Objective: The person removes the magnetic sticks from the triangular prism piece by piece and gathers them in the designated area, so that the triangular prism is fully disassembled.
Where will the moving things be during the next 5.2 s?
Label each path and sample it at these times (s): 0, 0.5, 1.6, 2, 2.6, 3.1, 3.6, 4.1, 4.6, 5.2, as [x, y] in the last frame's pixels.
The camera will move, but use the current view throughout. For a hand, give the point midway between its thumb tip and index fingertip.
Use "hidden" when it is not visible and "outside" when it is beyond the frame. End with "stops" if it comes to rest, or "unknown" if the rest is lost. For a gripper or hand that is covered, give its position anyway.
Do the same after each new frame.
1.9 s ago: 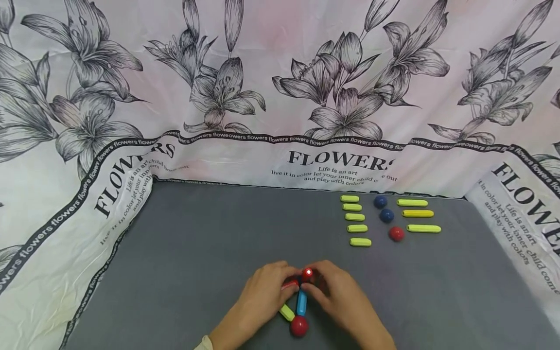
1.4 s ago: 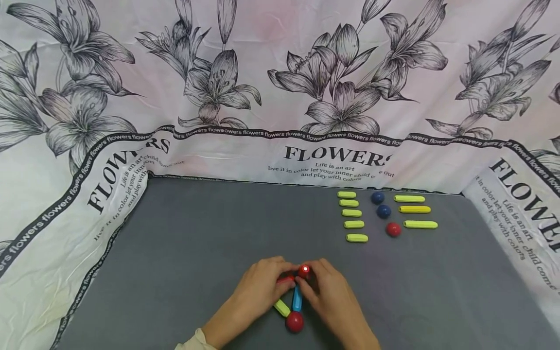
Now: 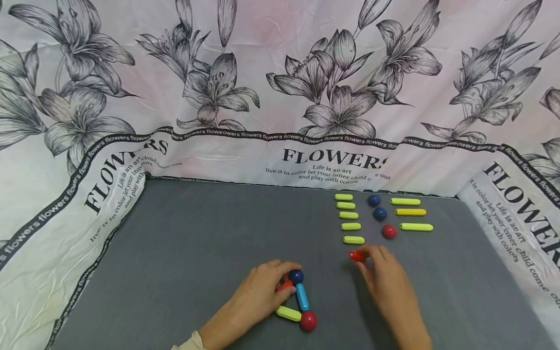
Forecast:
red magnetic ball: [308, 320] [309, 320] [310, 318] [313, 314] [317, 309] [319, 307] [331, 305] [362, 284] [388, 263] [391, 251]
short lime green magnetic stick: [289, 314] [289, 315] [290, 317] [294, 317] [297, 315] stops
dark blue magnetic ball: hidden hidden [270, 320] [273, 323] [277, 324] stops
short red magnetic stick: [284, 286] [285, 287] [282, 289] [282, 290] [283, 294] [284, 304] [285, 305] [283, 303] [284, 303] [285, 299]
dark blue magnetic ball: [296, 276] [294, 277] [288, 278] [286, 277] [288, 284] stops
left hand: [304, 278] [302, 279] [297, 280] [295, 280] [303, 283] stops
right hand: [361, 258] [363, 256] [323, 291] [316, 309] [313, 308] [315, 307] [327, 304] [360, 282] [389, 261] [393, 250]

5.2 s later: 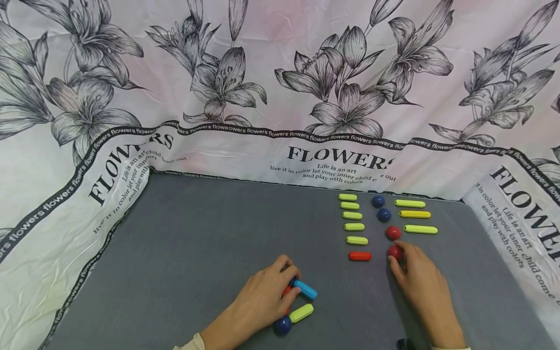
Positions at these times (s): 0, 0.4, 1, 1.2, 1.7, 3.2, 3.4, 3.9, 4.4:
short light blue magnetic stick: [305, 290] [305, 290] [308, 290] [311, 292] [312, 294] [353, 281] [361, 278] [364, 272] [363, 272]
short lime green magnetic stick: [301, 313] [301, 313] [303, 315] [305, 317] [303, 319] [290, 319] [295, 320] [288, 307] [287, 308]
dark blue magnetic ball: [282, 325] [282, 325] [284, 326] [286, 328] [284, 329] hidden [274, 323] [270, 319] [270, 324]
short red magnetic stick: [287, 297] [286, 297] [288, 298] [291, 302] [291, 304] [288, 292] [289, 293] [273, 301] [270, 301]
dark blue magnetic ball: [292, 282] [292, 282] [294, 283] [297, 284] [297, 283] [298, 282] [298, 282] [284, 279] [269, 276]
left hand: [306, 285] [306, 285] [308, 286] [310, 288] [310, 284] [305, 283] [304, 282] [292, 276] [280, 295]
right hand: [396, 252] [397, 251] [341, 282] [321, 292] [313, 296] [358, 282] [368, 278] [371, 274] [368, 274]

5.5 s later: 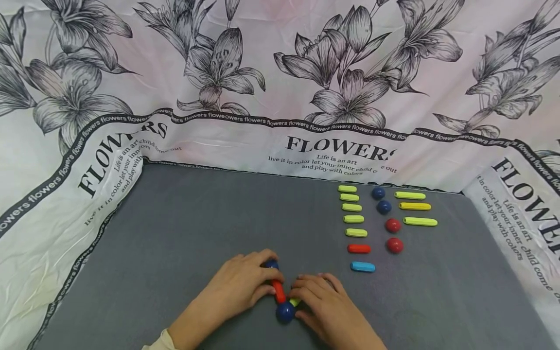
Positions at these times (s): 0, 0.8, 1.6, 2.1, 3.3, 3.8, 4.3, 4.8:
short lime green magnetic stick: [296, 301] [318, 299] [324, 302] [336, 296] [364, 287] stops
dark blue magnetic ball: [285, 312] [300, 297] [304, 298] [305, 298] [305, 296] [306, 296] [307, 296] [309, 300]
short red magnetic stick: [279, 292] [281, 291] [285, 295] [285, 295] [286, 294] [286, 294] [288, 294] [291, 298]
left hand: [286, 285] [284, 290] [287, 296] [287, 297] [289, 295] stops
right hand: [295, 307] [312, 301] [316, 301] [328, 297] [358, 288] [357, 286] [324, 291] [306, 299]

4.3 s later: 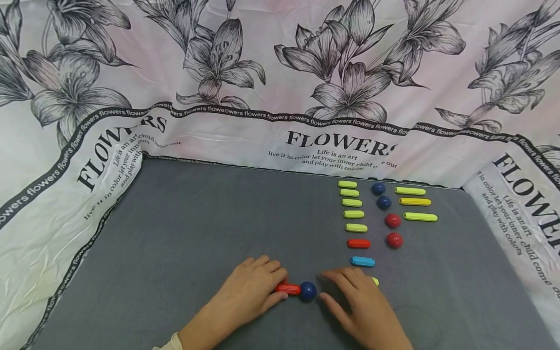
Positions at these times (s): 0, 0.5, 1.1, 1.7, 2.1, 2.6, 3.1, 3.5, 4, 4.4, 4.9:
dark blue magnetic ball: [307, 291] [309, 295] [335, 286] [361, 278] [394, 268] [400, 263] stops
short red magnetic stick: [288, 289] [291, 292] [295, 297] [296, 297] [296, 296] [294, 294] [297, 294] stops
left hand: [290, 289] [292, 292] [296, 296] [297, 298] [298, 295] [293, 294] [293, 297] [289, 293] [291, 291] stops
right hand: [324, 286] [306, 294] [310, 298] [355, 273] [391, 264] [399, 260] [401, 258] [362, 260] [300, 290] stops

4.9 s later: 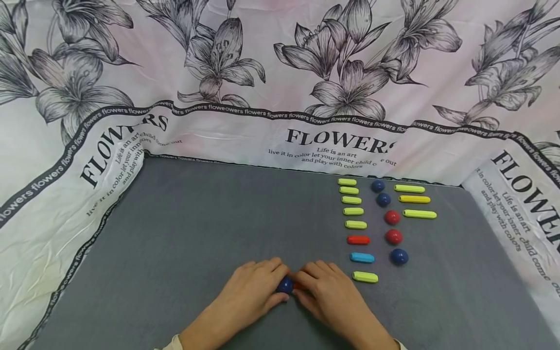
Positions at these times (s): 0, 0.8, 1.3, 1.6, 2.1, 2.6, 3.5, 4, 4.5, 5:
short red magnetic stick: [298, 286] [334, 288] [356, 296] [361, 296] [366, 297] stops
dark blue magnetic ball: [285, 285] [287, 286] [293, 286] [296, 284] [297, 282] [298, 287] [298, 287] [297, 282] [336, 280] [397, 278]
left hand: [293, 287] [295, 288] [301, 287] [303, 287] [306, 280] [285, 287] [275, 298] unknown
right hand: [297, 285] [331, 289] [358, 298] [362, 300] [359, 293] [340, 299] [331, 293] [298, 296] [334, 282] [394, 278]

